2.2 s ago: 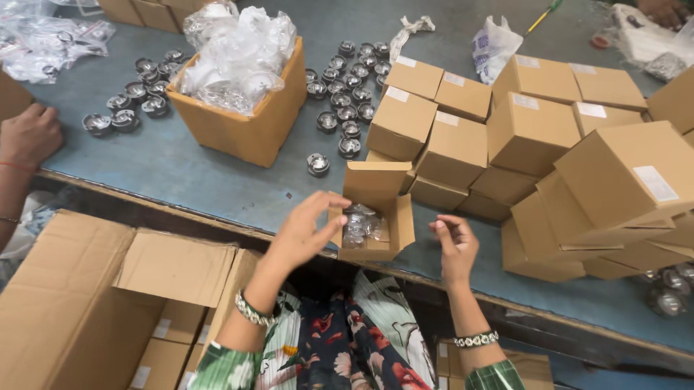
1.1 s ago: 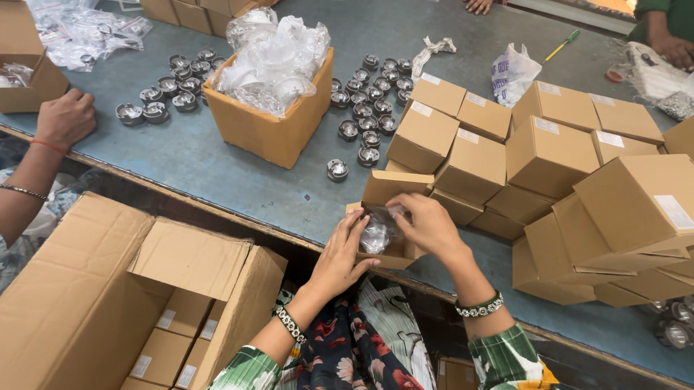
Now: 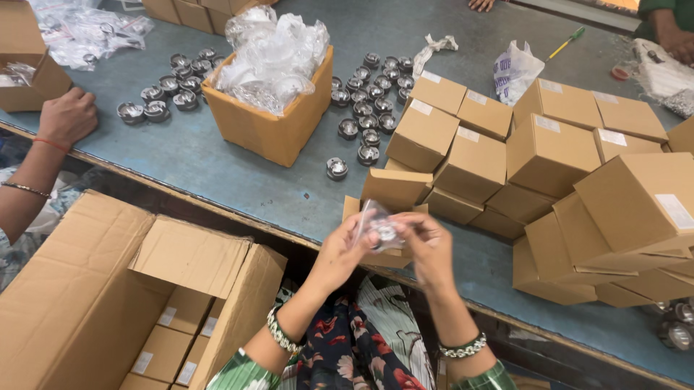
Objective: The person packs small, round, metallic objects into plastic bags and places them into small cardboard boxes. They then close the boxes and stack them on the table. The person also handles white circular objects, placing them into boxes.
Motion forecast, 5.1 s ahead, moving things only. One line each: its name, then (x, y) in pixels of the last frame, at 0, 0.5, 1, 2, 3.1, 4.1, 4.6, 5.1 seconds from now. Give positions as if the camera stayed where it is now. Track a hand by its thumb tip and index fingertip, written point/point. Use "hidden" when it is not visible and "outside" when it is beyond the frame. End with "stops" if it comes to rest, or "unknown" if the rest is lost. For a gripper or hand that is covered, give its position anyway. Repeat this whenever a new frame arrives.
clear zip bag with black ring: (377, 227) (371, 225) (367, 226) (269, 212) (272, 105) hidden hidden hidden
clear bag with shiny round part: hidden hidden hidden (373, 231) (373, 231) (373, 231) (373, 231) (400, 196)
left hand: (370, 233)/(373, 214) (346, 214)/(362, 209) (341, 216)/(357, 212) (258, 211)/(266, 204) (271, 116)/(274, 105) (298, 102)/(286, 99) (303, 118)/(291, 93) (303, 234)/(304, 228)
right hand: (403, 222)/(402, 218) (415, 223)/(407, 209) (387, 240)/(388, 217) (436, 353)/(428, 354) (458, 248)/(457, 245) (454, 251)/(455, 247) (459, 238)/(459, 235) (415, 198)/(417, 194)

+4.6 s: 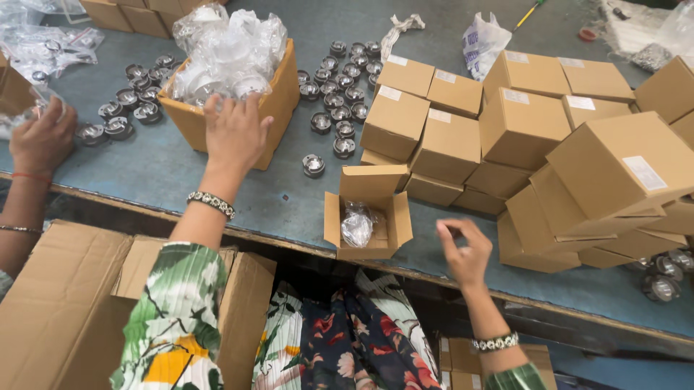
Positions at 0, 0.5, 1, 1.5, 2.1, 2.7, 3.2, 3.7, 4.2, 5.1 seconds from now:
clear bag with shiny round part: (359, 224) (380, 186) (370, 200) (340, 211) (273, 255) hidden hidden hidden hidden hidden
clear bag with round metal parts: hidden (356, 229) hidden hidden (353, 210) (426, 215) (411, 211) (391, 217) (369, 231) (362, 243)
left hand: (271, 116)/(254, 91) (284, 236)/(285, 230) (337, 238)/(334, 211) (319, 216)/(322, 210) (263, 259)/(265, 252) (216, 86)/(204, 69) (234, 92)/(236, 95) (238, 101)/(236, 90) (373, 262)/(359, 222) (341, 269)/(338, 229)
right hand: (442, 222)/(443, 219) (394, 187)/(396, 183) (392, 197)/(392, 192) (393, 208)/(386, 202) (362, 206)/(361, 198) (453, 208)/(450, 205) (437, 205)/(436, 201) (420, 207)/(413, 203) (395, 222)/(390, 219) (412, 258)/(392, 255)

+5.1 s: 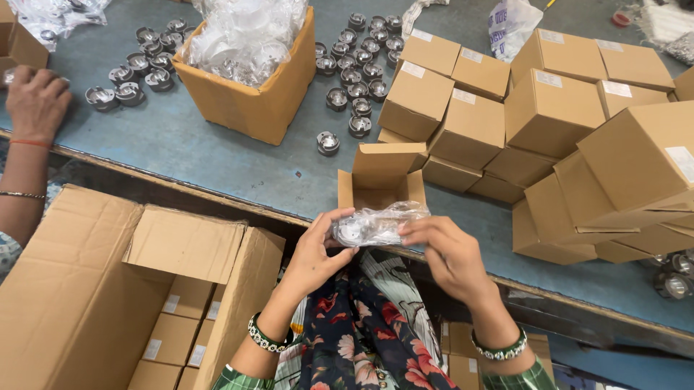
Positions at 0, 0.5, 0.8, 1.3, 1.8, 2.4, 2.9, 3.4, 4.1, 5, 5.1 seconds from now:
clear bag with round metal parts: (377, 226) (368, 241) (369, 243) (369, 243) (269, 230) (304, 300) (295, 212) (300, 199) (341, 126) (356, 127) (358, 123)
round metal reflector cup: hidden hidden hidden hidden (398, 224) (357, 257) (305, 162) (315, 154) hidden hidden hidden
round metal reflector cup: (327, 143) (327, 143) (327, 143) (327, 143) (327, 143) (327, 143) (327, 143) (327, 143) hidden (372, 84) (370, 79)
left hand: (354, 251)/(352, 211) (351, 258)/(355, 217) (354, 264)/(359, 223) (349, 256)/(355, 225) (230, 216)/(230, 209) (346, 269)/(351, 257) (312, 180)/(301, 164) (324, 167)/(297, 137) (366, 104)/(355, 82) (382, 108)/(383, 89) (381, 103)/(379, 87)
right hand: (428, 243)/(408, 239) (386, 254)/(385, 240) (375, 250)/(367, 229) (364, 271)/(362, 221) (424, 216)/(386, 207) (365, 258)/(341, 226) (440, 222)/(437, 207) (447, 219)/(445, 212) (442, 224)/(442, 220) stops

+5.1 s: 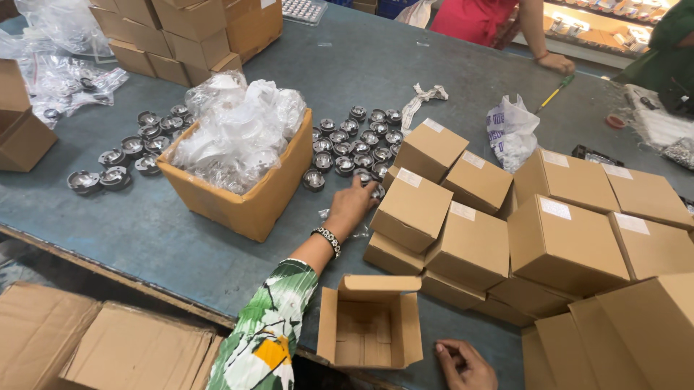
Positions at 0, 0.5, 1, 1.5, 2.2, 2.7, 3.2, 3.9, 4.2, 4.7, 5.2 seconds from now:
small cardboard box with flip lid: (370, 325) (370, 325) (370, 325) (370, 325) (370, 325) (382, 324) (366, 337) (360, 326) (364, 334) (366, 349) (367, 344)
clear bag with round metal parts: (349, 222) (352, 203) (321, 215) (348, 183) (323, 373) (385, 365) (360, 357) (351, 367) (351, 367) hidden hidden
left hand: (375, 202)/(374, 186) (368, 175)/(367, 160) (339, 184)/(326, 170) (360, 152)/(347, 136) (246, 296)/(273, 284) (388, 364)/(384, 336) outside/(379, 385) (314, 373)/(306, 334) outside outside/(364, 388) (330, 388)/(333, 372)
right hand: (439, 347)/(441, 342) (439, 346)/(441, 343) (439, 351)/(440, 347) (436, 349)/(437, 348) (436, 358)/(439, 355) (426, 352)/(421, 344) (412, 335)/(404, 305) (380, 338)/(388, 307) (377, 321)/(381, 302) (375, 378)/(369, 345) outside/(360, 366)

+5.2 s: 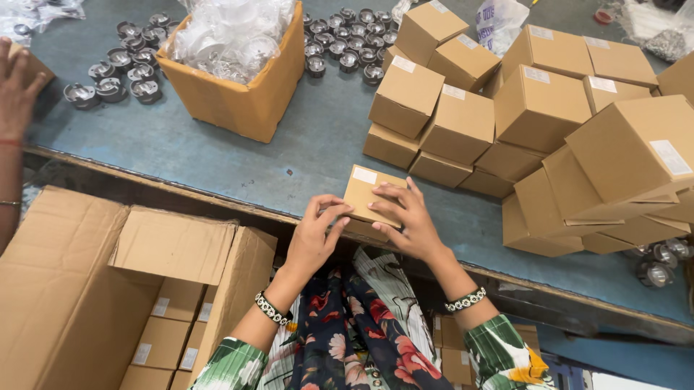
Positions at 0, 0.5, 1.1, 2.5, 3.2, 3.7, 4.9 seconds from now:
closed labelled cardboard box: (430, 30) (430, 30) (430, 30) (422, 40) (428, 52) stops
closed labelled cardboard box: (464, 61) (464, 61) (464, 61) (464, 61) (476, 66) (486, 66) (486, 66)
left hand: (348, 220)/(350, 208) (343, 221)/(351, 207) (346, 199)/(344, 185) (420, 21)/(409, 28) (492, 45)/(479, 46) (403, 2)/(397, 12) (331, 235)/(322, 174)
right hand: (374, 226)/(371, 207) (378, 236)/(384, 223) (404, 225)/(414, 210) (441, 211)/(442, 208) (446, 201)/(449, 201) (445, 201)/(447, 200) (443, 211)/(445, 207)

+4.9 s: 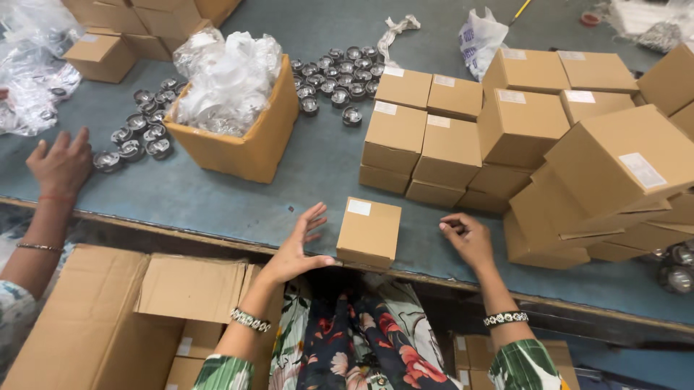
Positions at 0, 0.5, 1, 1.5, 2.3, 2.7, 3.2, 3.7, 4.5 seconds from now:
small cardboard box with flip lid: (369, 232) (378, 243) (384, 249) (624, 12) (615, 56) (634, 53) stops
left hand: (330, 263)/(318, 206) (353, 265)/(363, 208) (371, 266)/(414, 223) (616, 44)/outside (650, 3)/(601, 40) outside (238, 210)/(249, 191) (161, 320)/(160, 313) (195, 262)/(172, 253)
right hand: (440, 226)/(442, 222) (437, 230)/(438, 225) (438, 227)/(439, 224) (445, 226)/(447, 225) (438, 233)/(436, 233) (451, 218)/(453, 219) (451, 213)/(450, 213) (435, 185)/(438, 188) (438, 195)/(441, 195)

